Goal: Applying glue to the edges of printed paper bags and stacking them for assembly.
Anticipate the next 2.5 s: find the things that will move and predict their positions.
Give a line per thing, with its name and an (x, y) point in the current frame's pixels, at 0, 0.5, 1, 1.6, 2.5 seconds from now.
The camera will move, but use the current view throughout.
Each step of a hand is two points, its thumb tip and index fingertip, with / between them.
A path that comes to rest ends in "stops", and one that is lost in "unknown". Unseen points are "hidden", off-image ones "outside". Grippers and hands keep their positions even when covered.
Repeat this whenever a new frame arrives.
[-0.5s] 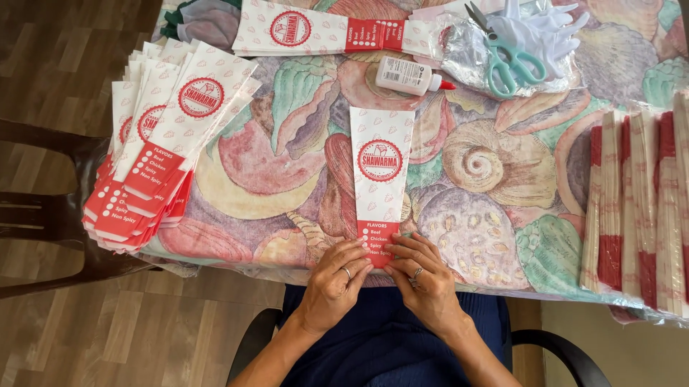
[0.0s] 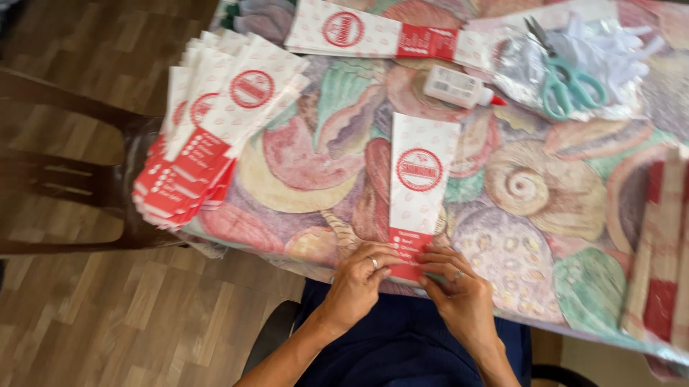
white and red shawarma paper bag: (418, 191) (456, 193) (597, 221) (609, 222) (609, 222)
white and red shawarma paper bag: (233, 116) (233, 116) (337, 140) (439, 179) (443, 185)
white and red shawarma paper bag: hidden hidden hidden (404, 172) (372, 185)
left hand: (392, 265)/(402, 261) (237, 162)/(248, 138) (339, 174)/(301, 144) (455, 229)/(454, 190) (425, 252)/(436, 209)
right hand: (418, 276)/(418, 270) (440, 272)/(436, 243) (587, 311)/(573, 270) (463, 284)/(463, 264) (489, 308)/(521, 279)

